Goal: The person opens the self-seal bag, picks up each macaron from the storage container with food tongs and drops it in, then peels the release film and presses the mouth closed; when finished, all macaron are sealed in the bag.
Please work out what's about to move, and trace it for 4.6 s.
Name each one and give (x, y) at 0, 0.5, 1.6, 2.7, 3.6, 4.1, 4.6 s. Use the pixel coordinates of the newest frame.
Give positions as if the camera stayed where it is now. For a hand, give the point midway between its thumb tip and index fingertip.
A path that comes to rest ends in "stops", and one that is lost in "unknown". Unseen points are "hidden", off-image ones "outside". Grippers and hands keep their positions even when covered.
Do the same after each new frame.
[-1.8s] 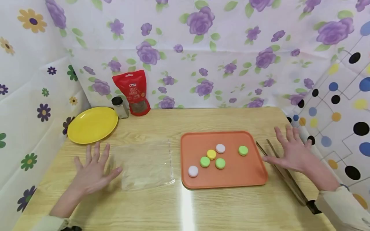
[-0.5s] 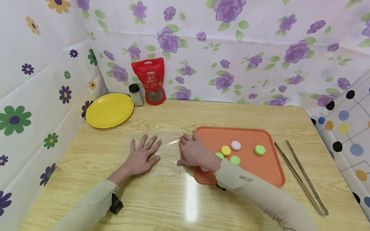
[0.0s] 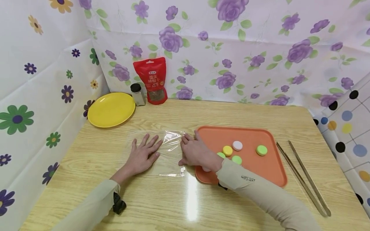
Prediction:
left hand: (160, 146) (156, 147) (156, 148) (164, 152) (157, 151) (157, 153) (154, 146)

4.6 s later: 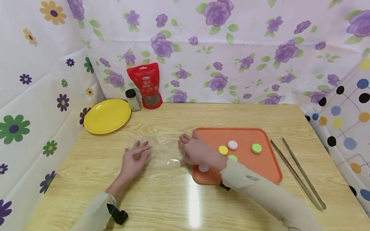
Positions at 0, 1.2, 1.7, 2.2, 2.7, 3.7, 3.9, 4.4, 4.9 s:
metal food tongs: (299, 174) (305, 174) (305, 171) (298, 169) (296, 167) (225, 152) (212, 151) (186, 151) (180, 153)
green macaron: (256, 148) (256, 148) (256, 148) (256, 148) (257, 147) (189, 148) (176, 151) (154, 158) (150, 162)
right hand: (178, 151) (291, 160) (293, 162) (283, 164) (281, 161) (215, 151) (202, 150) (179, 151) (174, 153)

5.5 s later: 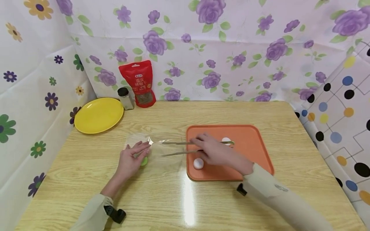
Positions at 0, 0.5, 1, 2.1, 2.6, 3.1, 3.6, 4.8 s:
metal food tongs: (198, 147) (262, 151) (262, 151) (260, 149) (230, 153) (192, 151) (179, 150) (252, 157)
pale lilac macaron: (226, 141) (226, 141) (226, 142) (225, 140) (193, 148) (157, 150) (151, 150) (151, 151)
right hand: (191, 146) (250, 149) (252, 149) (247, 147) (219, 151) (184, 150) (171, 149) (242, 154)

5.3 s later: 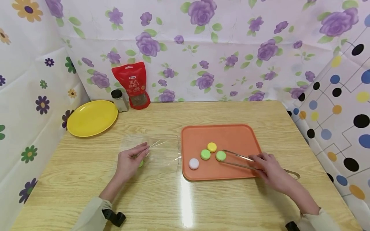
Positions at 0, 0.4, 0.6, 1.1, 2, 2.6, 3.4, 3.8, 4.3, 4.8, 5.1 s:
metal food tongs: (259, 165) (257, 165) (256, 165) (255, 164) (201, 152) (181, 157) (177, 159) (190, 154) (236, 150) (251, 154) (246, 153)
green macaron: (221, 156) (221, 156) (221, 156) (220, 154) (166, 154) (147, 165) (144, 168) stops
right hand: (247, 162) (244, 162) (243, 162) (242, 161) (192, 152) (173, 158) (169, 159) (184, 153) (226, 148) (239, 152) (235, 150)

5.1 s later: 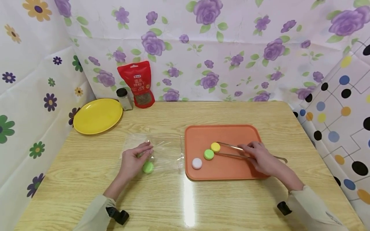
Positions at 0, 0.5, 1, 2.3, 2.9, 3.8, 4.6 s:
metal food tongs: (250, 153) (250, 153) (242, 153) (185, 155) (199, 151) (245, 158) (245, 160)
yellow macaron: (216, 147) (215, 147) (206, 148) (152, 157) stops
right hand: (239, 151) (237, 151) (230, 151) (177, 154) (191, 150) (234, 156) (234, 159)

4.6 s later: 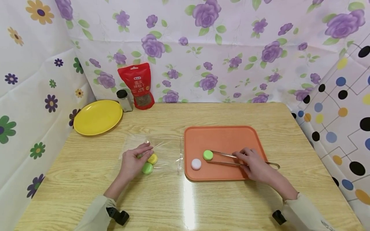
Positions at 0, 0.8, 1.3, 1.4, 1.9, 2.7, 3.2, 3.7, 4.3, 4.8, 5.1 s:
metal food tongs: (243, 160) (242, 161) (227, 157) (222, 156) (199, 153) (183, 149) (186, 152) (216, 158) (234, 175) stops
green macaron: (208, 155) (207, 154) (192, 152) (187, 153) (164, 151) (152, 141) stops
right hand: (233, 159) (232, 158) (218, 155) (213, 155) (190, 152) (176, 149) (178, 149) (206, 157) (224, 172) (223, 173) (221, 173)

